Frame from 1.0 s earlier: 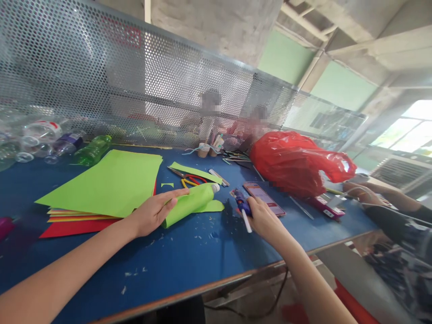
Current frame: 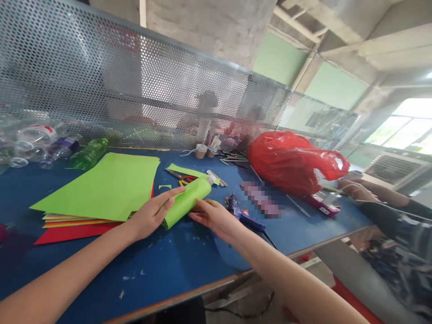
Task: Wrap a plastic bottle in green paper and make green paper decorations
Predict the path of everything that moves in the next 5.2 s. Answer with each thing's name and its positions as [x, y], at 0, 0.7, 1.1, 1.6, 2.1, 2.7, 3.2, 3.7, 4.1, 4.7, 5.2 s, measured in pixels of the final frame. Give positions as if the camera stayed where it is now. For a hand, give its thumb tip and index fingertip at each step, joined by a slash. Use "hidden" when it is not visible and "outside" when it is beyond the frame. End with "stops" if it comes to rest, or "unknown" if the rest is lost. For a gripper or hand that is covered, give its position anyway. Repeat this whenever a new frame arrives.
blue hot glue gun: [238, 211] [238, 211] [238, 211] [238, 211] [238, 211] [238, 211] hidden hidden hidden [237, 211] [226, 225]
plastic bottle wrapped in green paper: [188, 201] [190, 185] [192, 186] [192, 186] [192, 183] [188, 180] [187, 190] [186, 192] [189, 197] [183, 206] [182, 205]
left hand: [177, 200]/[185, 189] [180, 200]/[188, 180] [185, 211]/[198, 189] [196, 226]/[199, 189] [194, 224]/[202, 196] [191, 209]/[177, 175] [187, 197]/[180, 181] [183, 196]/[172, 184] [185, 207]/[185, 181] [178, 205]/[183, 195] [176, 198]/[184, 193]
right hand: [194, 196]/[195, 202] [190, 178]/[188, 179] [191, 179]/[189, 179] [193, 178]/[188, 178] [192, 173]/[185, 174] [190, 172]/[186, 171] [196, 164]/[190, 168] [204, 162]/[190, 173] [206, 183]/[203, 189] [247, 223]/[240, 211] [219, 235]/[216, 230]

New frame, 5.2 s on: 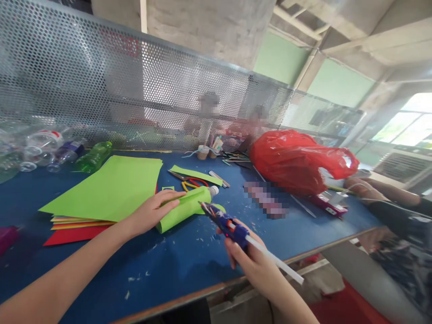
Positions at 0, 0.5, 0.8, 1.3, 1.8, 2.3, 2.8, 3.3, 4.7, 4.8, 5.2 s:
blue hot glue gun: [229, 226] [210, 217] [211, 214] [214, 207] [228, 199] [220, 203] [197, 217] [184, 223] [233, 208] [237, 209] [237, 209]
left hand: [179, 200]/[187, 194] [176, 197]/[187, 196] [178, 199]/[188, 197] [177, 200]/[187, 196] [177, 200]/[187, 196] [176, 198]/[187, 196] [171, 199]/[187, 196] [169, 195]/[186, 196] [175, 206]/[186, 195] [176, 208]/[187, 195] [176, 211]/[187, 196]
right hand: [222, 237]/[219, 232] [209, 225]/[209, 241] [210, 223]/[212, 239] [215, 215]/[220, 232] [227, 204]/[230, 221] [221, 210]/[226, 229] [201, 227]/[208, 250] [190, 235]/[200, 260] [240, 217]/[240, 207] [240, 213]/[238, 200] [208, 196]/[200, 195]

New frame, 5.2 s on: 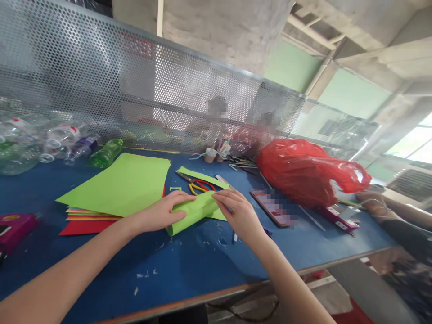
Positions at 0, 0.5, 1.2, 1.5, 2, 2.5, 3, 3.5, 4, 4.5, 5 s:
plastic bottle wrapped in green paper: [194, 211] [194, 211] [193, 211] [192, 211] [193, 181] [190, 140] [198, 184] [198, 191] [200, 192] [201, 197] [198, 198]
left hand: [185, 213]/[196, 199] [186, 210]/[198, 205] [189, 214]/[186, 192] [187, 217]/[187, 194] [184, 186]/[185, 176] [179, 160]/[185, 143] [197, 204]/[190, 186] [204, 213]/[196, 192] [206, 215]/[198, 193] [209, 217]/[198, 196] [200, 209]/[199, 204]
right hand: [217, 200]/[209, 198] [211, 210]/[201, 196] [202, 227]/[195, 202] [198, 232]/[191, 207] [219, 210]/[219, 206] [214, 211]/[213, 209] [198, 178]/[194, 175] [200, 179]/[200, 170] [200, 194]/[198, 176] [210, 175]/[204, 175] [204, 174]/[199, 179]

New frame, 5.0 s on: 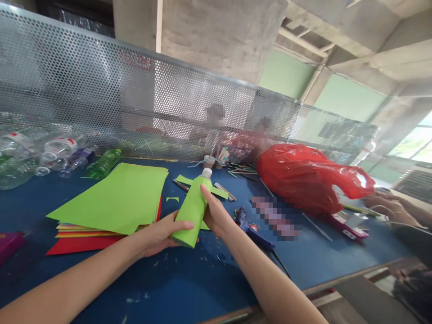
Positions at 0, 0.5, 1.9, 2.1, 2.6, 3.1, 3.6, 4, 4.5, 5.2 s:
plastic bottle wrapped in green paper: [194, 210] [196, 203] hidden [175, 190] [170, 190] [174, 197] [174, 197] [167, 180] [160, 182] [168, 193]
green paper strip with rounded ends: [205, 226] [205, 226] [205, 226] [199, 222] [207, 208] [194, 191] [190, 203] [201, 191] [188, 206] [178, 218]
left hand: [195, 222]/[195, 216] [196, 225]/[193, 207] unknown
right hand: [199, 184]/[194, 189] [204, 182]/[194, 187] [221, 226]/[214, 215] [208, 226]/[204, 210] [209, 210]/[207, 208] [192, 193]/[188, 194] [191, 201]/[191, 201] [203, 192]/[202, 191] [192, 208]/[192, 205] [189, 224]/[182, 218]

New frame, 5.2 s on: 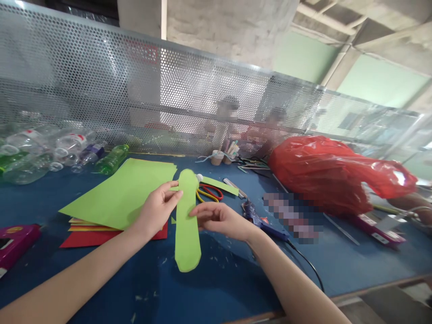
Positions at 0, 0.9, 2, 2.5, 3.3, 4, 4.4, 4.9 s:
green paper strip with rounded ends: [187, 221] [195, 195] [203, 210] [205, 209] [204, 207] [193, 190] stops
left hand: [185, 191]/[181, 184] [193, 197]/[198, 196] [202, 212]/[209, 208] [208, 223]/[209, 220] [207, 224]/[207, 225] [199, 209]/[199, 207] stops
right hand: [199, 224]/[190, 217] [201, 200]/[208, 208] [208, 194]/[211, 200] [210, 193]/[211, 199] [211, 191]/[212, 197] [195, 210]/[201, 207] stops

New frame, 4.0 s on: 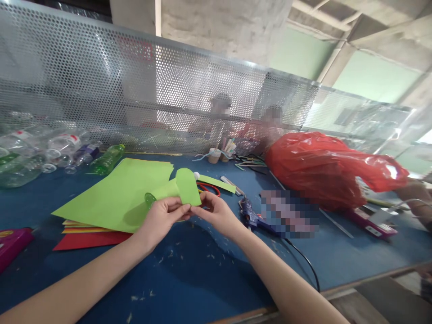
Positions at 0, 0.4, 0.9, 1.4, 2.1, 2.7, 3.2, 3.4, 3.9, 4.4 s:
green paper strip with rounded ends: [188, 188] [191, 189] [190, 188] [188, 187] [190, 184] [189, 185] [187, 196] [186, 196] [181, 218] [181, 215]
left hand: [194, 207]/[195, 205] [193, 208]/[196, 205] [193, 207]/[196, 204] [192, 207]/[193, 201] [186, 203]/[183, 199] [187, 200]/[189, 196] [187, 202]/[180, 186] [186, 200]/[180, 186] [189, 200]/[187, 197] [185, 202]/[183, 197]
right hand: [190, 208]/[197, 205] [190, 208]/[195, 206] [190, 208]/[195, 207] [191, 207]/[194, 208] [194, 202]/[194, 205] [195, 200]/[198, 205] [204, 190]/[205, 193] [202, 191]/[200, 193] [193, 204]/[192, 203] [196, 196]/[194, 207]

